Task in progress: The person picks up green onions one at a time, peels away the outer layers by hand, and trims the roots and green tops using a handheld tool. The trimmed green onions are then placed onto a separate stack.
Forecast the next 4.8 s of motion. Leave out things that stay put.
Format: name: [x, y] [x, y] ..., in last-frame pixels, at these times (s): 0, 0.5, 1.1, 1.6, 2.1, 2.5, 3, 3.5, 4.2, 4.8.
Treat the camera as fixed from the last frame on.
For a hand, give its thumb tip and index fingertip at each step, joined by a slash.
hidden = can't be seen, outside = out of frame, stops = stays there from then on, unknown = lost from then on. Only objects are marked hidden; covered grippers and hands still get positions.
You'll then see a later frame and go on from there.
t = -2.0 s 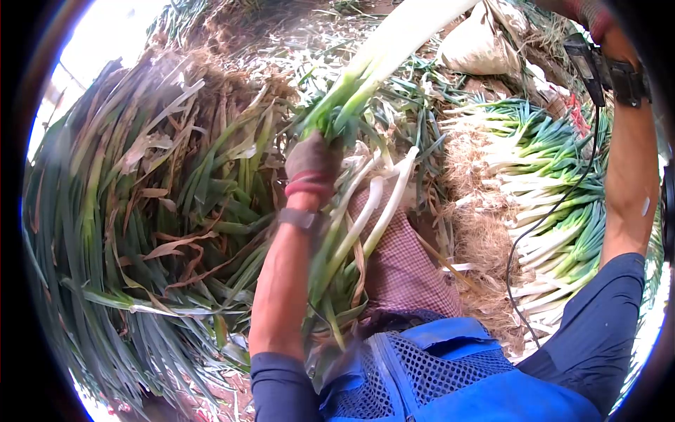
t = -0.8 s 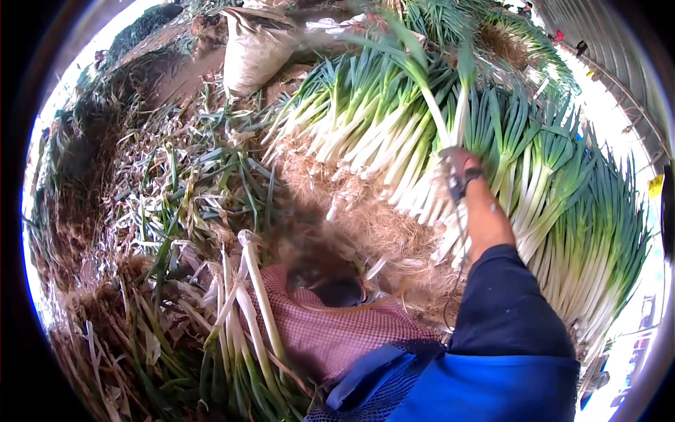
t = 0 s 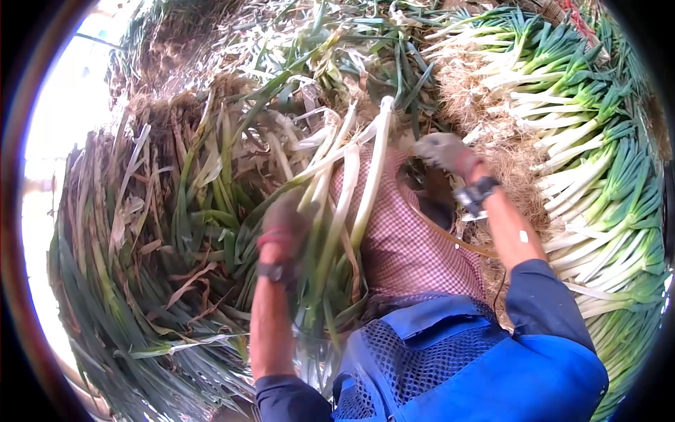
bunch of peeled green onions: [333, 206] [329, 208] [345, 178] [369, 166] [367, 153] [322, 140] [302, 126] [260, 152] [236, 197] [248, 182]
peeled onion skin and leaf: hidden hidden hidden hidden hidden hidden hidden hidden [312, 176] [292, 139]
left hand: [315, 203]/[301, 187] [302, 176]/[292, 176] [312, 209]/[303, 182] [390, 192]/[355, 144] [417, 217]/[378, 157] [395, 231]/[351, 171] [342, 241]/[279, 182] [258, 188]/[278, 170] [278, 252]/[253, 222] [280, 232]/[259, 206]
right hand: [417, 141]/[422, 148] [371, 150]/[372, 155] [391, 137]/[387, 139] [390, 156]/[386, 154] [391, 169]/[386, 161] [368, 177]/[364, 166] [305, 190]/[302, 173] [268, 221]/[261, 197] [284, 71]/[289, 62] [233, 64]/[261, 53]

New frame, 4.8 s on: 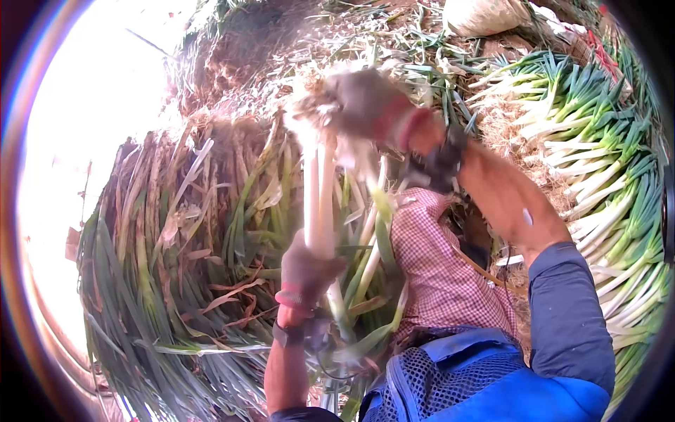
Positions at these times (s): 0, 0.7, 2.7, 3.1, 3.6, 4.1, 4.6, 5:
bunch of peeled green onions: [320, 211] [286, 217] [441, 17] [622, 133] [593, 188] hidden hidden hidden
bunch of peeled green onions: hidden hidden [364, 249] [364, 249] [371, 240] [335, 234] [365, 227] [351, 235]
peeled onion skin and leaf: [369, 179] [461, 170] hidden hidden hidden hidden hidden hidden
left hand: [344, 258]/[327, 233] [320, 261]/[301, 239] [344, 281]/[341, 268] [350, 265]/[346, 251] [369, 248]/[364, 236] [342, 233]/[338, 231] [366, 242]/[352, 233] [348, 251]/[341, 244]
right hand: [325, 107]/[346, 100] [455, 121]/[446, 107] unknown

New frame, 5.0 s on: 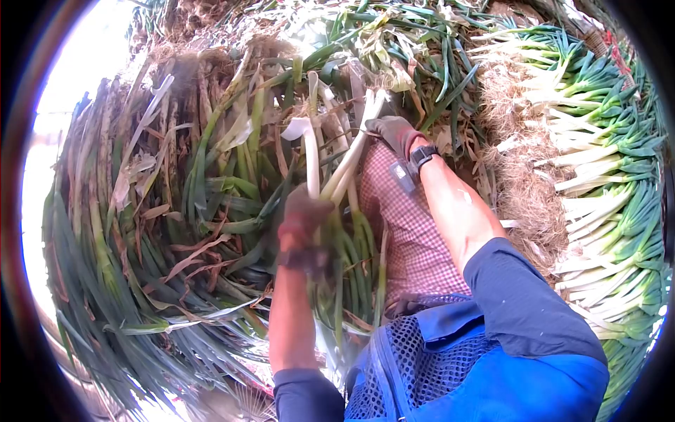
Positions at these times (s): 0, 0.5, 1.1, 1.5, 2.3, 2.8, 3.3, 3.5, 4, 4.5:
bunch of peeled green onions: [329, 179] [294, 187] [297, 191] [294, 192] [297, 197] [255, 180] [256, 213] [263, 207] [240, 259] [242, 264]
peeled onion skins and leaves: hidden hidden hidden hidden hidden [321, 156] [323, 195] [311, 204] [369, 97] [350, 103]
left hand: [327, 200]/[320, 191] [276, 207]/[274, 198] [279, 209]/[274, 201] [271, 216]/[265, 208] [281, 245]/[281, 230] [277, 197]/[261, 166] [277, 262]/[269, 237] [291, 259]/[283, 233] [264, 314]/[258, 272] [266, 315]/[260, 277]
right hand: [365, 120]/[371, 125] [348, 124]/[359, 123] [317, 152]/[322, 156] [309, 160]/[306, 160] [297, 204]/[287, 202] [257, 279]/[246, 239] [266, 175]/[263, 124] [249, 177]/[244, 153] [340, 24]/[338, 13] [320, 28]/[316, 27]

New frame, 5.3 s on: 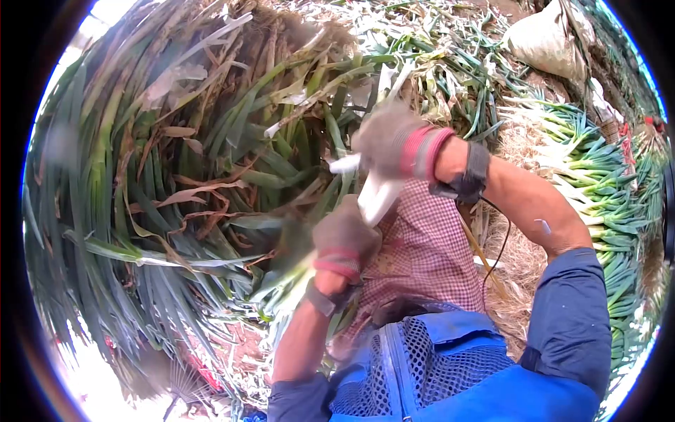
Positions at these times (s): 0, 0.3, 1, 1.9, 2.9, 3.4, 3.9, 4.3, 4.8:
bunch of peeled green onions: [374, 200] [364, 185] [364, 232] [527, 35] [568, 155] hidden [600, 240] hidden hidden
handful of loose onion leaves: hidden hidden hidden [419, 232] [419, 232] [419, 232] [419, 232] [419, 232] [384, 218]
left hand: [370, 220]/[355, 204] [359, 218]/[343, 198] [374, 250]/[376, 215] [314, 181]/[305, 167] [430, 132]/[427, 127] [332, 176]/[330, 174] [340, 184]/[342, 178] [389, 177]/[389, 163] [369, 189]/[359, 174]
right hand: [376, 149]/[387, 138] [434, 59]/[437, 22] [368, 198]/[372, 190] unknown

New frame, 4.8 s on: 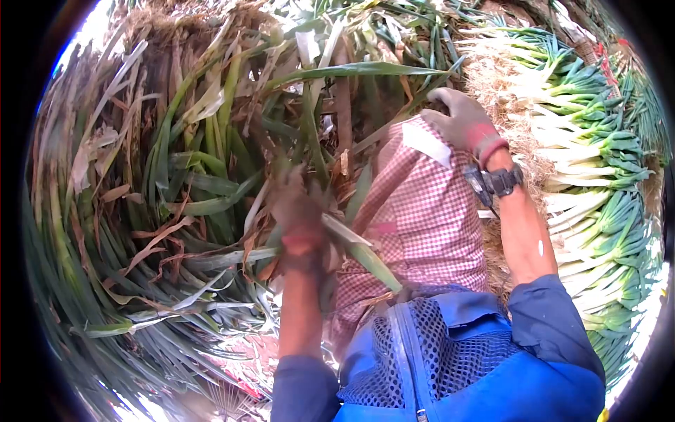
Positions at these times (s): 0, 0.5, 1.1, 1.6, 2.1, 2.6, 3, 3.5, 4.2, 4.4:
handful of loose onion leaves: [332, 222] [331, 191] [259, 64] [309, 36] hidden hidden hidden hidden hidden hidden
air gun with hose: hidden hidden hidden hidden hidden hidden [406, 63] [239, 226] [321, 188] [330, 214]
left hand: [320, 179]/[303, 166] [362, 199]/[311, 180] [231, 1]/outside [345, 105]/[308, 99] outside [381, 127]/[381, 128] [369, 110]/[396, 116] [265, 219]/[259, 206] [174, 151]/[167, 139] [167, 118]/[153, 115]
right hand: [424, 108]/[434, 94] [456, 142]/[449, 133] [475, 135]/[464, 139] [478, 133]/[466, 141] [450, 155]/[446, 157] [437, 178]/[433, 182] [481, 227]/[467, 212] [389, 283]/[377, 269] [327, 231]/[321, 185] [347, 254]/[338, 201]

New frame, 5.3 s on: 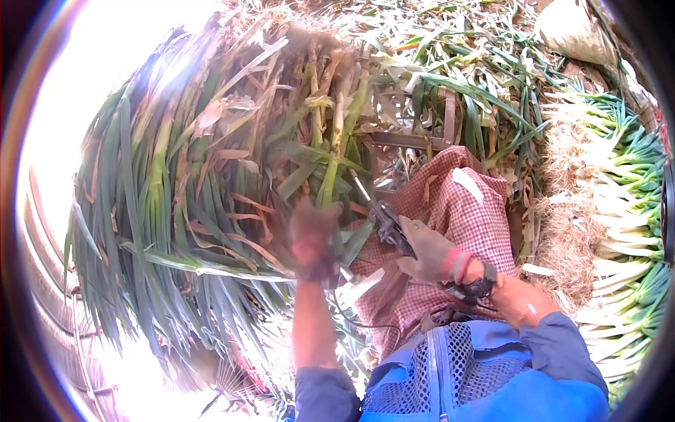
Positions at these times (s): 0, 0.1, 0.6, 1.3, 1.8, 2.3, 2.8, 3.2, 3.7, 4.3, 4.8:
air gun with hose: [388, 227] [382, 237] [369, 178] [389, 239] [389, 253] [372, 168] [381, 190] [377, 187] [341, 127] [335, 101] [398, 205]
single green onion: [332, 169] [334, 167] [333, 171] [337, 171] [336, 176] [339, 175] [364, 187] [408, 247] stops
single green onion: hidden hidden hidden hidden hidden hidden hidden [313, 117] [310, 114] [317, 108] [348, 137]
left hand: [337, 203]/[318, 204] [338, 203]/[315, 203] [339, 205]/[321, 202] [333, 204]/[333, 203] [327, 209]/[331, 207] [337, 212]/[337, 209] [364, 239]/[359, 227] [376, 246]/[368, 234] [325, 148]/[310, 143] [332, 152]/[315, 150] [354, 187]/[335, 183]
right hand: [401, 258]/[402, 218] [396, 264]/[397, 225] [378, 199]/[384, 177] [406, 269]/[403, 224] [406, 285]/[402, 238] [385, 189]/[388, 169] [398, 211]/[397, 185] [393, 216]/[392, 176] [354, 150]/[357, 131] [344, 121]/[351, 107] [415, 238]/[414, 190]

